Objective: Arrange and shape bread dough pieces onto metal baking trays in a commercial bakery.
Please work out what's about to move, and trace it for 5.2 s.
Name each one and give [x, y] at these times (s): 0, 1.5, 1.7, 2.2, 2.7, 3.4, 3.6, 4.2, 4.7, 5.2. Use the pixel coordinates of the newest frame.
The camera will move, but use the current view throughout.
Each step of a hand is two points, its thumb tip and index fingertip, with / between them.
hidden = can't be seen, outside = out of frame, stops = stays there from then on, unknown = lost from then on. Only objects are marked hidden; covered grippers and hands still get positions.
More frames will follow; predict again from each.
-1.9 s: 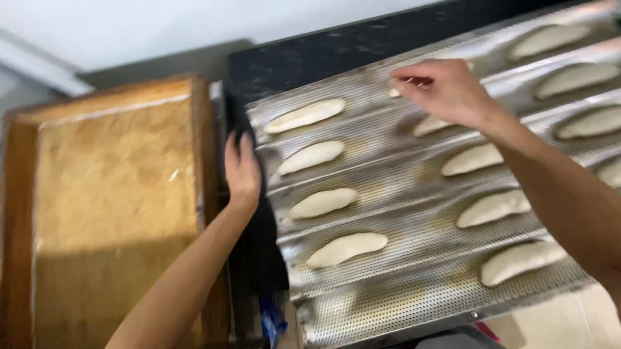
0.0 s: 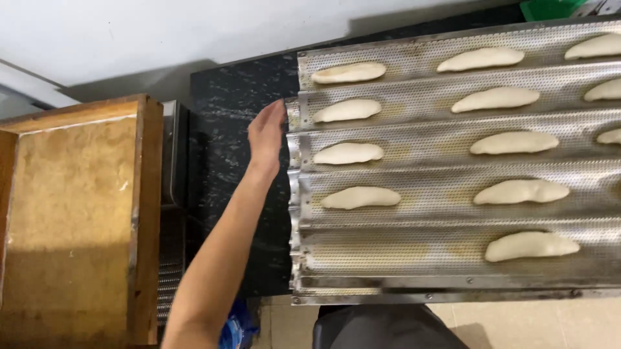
perforated metal baguette tray: [485, 160] [446, 151] stops
oblong dough piece: [347, 111] [357, 120] [354, 121] [374, 116] stops
oblong dough piece: [348, 153] [348, 153] [348, 153] [339, 155] [336, 147] [361, 146] [361, 144] [368, 144] stops
oblong dough piece: [361, 198] [361, 198] [361, 198] [361, 198] [361, 198] [361, 198] [361, 198] [344, 179] [341, 180] [370, 187]
left hand: [280, 108]/[284, 104] [329, 124]/[331, 120] [326, 128]/[319, 123] [333, 127]/[334, 119] [351, 150]/[352, 137] [329, 154]/[329, 148] [329, 152]/[325, 142] [341, 167]/[341, 158] [368, 179]/[364, 168] [357, 179]/[358, 171]

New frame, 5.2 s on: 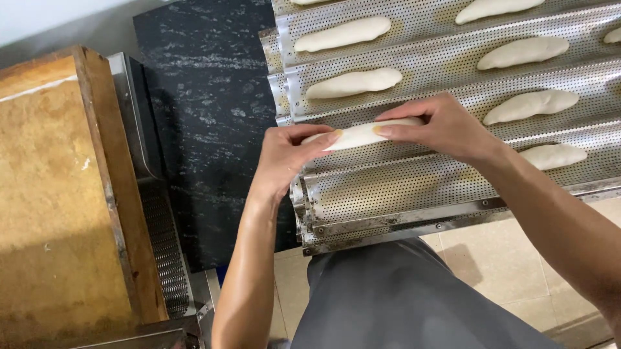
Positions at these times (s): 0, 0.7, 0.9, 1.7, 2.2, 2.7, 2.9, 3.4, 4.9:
oblong dough piece: [359, 136] [416, 153] stops
oblong dough piece: outside outside outside outside [426, 17] [451, 1] stops
oblong dough piece: [498, 7] [498, 7] [498, 7] [498, 7] [498, 7] [470, 48] [498, 37] [483, 32] outside
oblong dough piece: [523, 51] [523, 51] [523, 51] [523, 51] [523, 51] [523, 51] [523, 51] [523, 51] [481, 57]
left hand: [332, 136]/[331, 127] [304, 159]/[298, 149] [326, 119]/[321, 110] outside [373, 25]/[354, 32] [404, 40]/[401, 47] [417, 35]/[423, 52] [410, 53]/[407, 49] [406, 74]/[407, 64]
right hand: [389, 133]/[383, 122] [412, 111]/[402, 98] [417, 43]/[412, 28] [423, 22]/[412, 4] [453, 27]/[451, 7] [408, 85]/[402, 74] [436, 81]/[423, 49] [458, 54]/[446, 42] [457, 85]/[438, 63]

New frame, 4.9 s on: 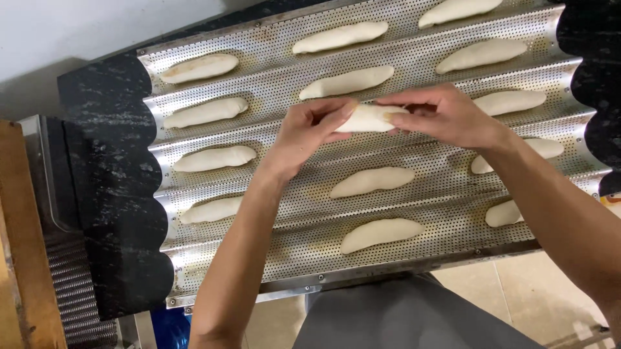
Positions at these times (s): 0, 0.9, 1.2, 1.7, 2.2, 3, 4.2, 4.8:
oblong dough piece: [373, 181] [357, 171] [371, 164] [368, 156] [365, 155] [295, 224] stops
oblong dough piece: [381, 234] [381, 234] [381, 234] [381, 234] [381, 234] [324, 189] [297, 278] [297, 278]
oblong dough piece: [459, 11] hidden hidden hidden hidden hidden hidden [346, 68]
left hand: [347, 112]/[352, 101] [344, 155]/[346, 143] [360, 155]/[361, 157] [341, 159]/[343, 147] [324, 165]/[320, 155] [341, 179]/[336, 170] [280, 195]/[272, 179] [339, 47]/[340, 53]
right hand: [396, 123]/[383, 100] [360, 184]/[356, 172] [377, 187]/[368, 160] [405, 157]/[394, 142] [419, 152]/[415, 135] [360, 192]/[352, 171] [397, 143]/[390, 128] [355, 75]/[348, 59]

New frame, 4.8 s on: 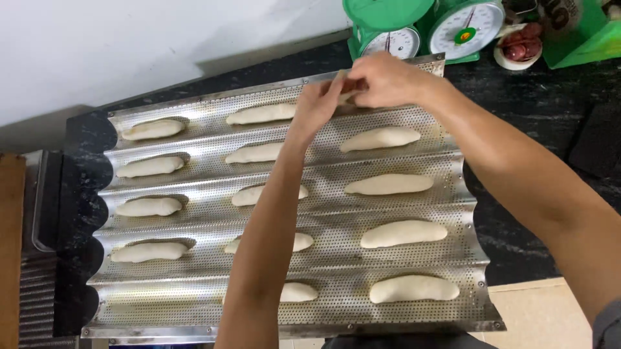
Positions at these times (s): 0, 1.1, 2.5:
oblong dough piece: [349, 95] [360, 88] [358, 76]
oblong dough piece: [380, 139] [380, 139] [371, 114]
left hand: [343, 76]/[345, 81] [325, 97]/[316, 92] [339, 114]/[343, 109]
right hand: [357, 101]/[351, 87] [398, 80]/[399, 66] [413, 110]/[405, 98]

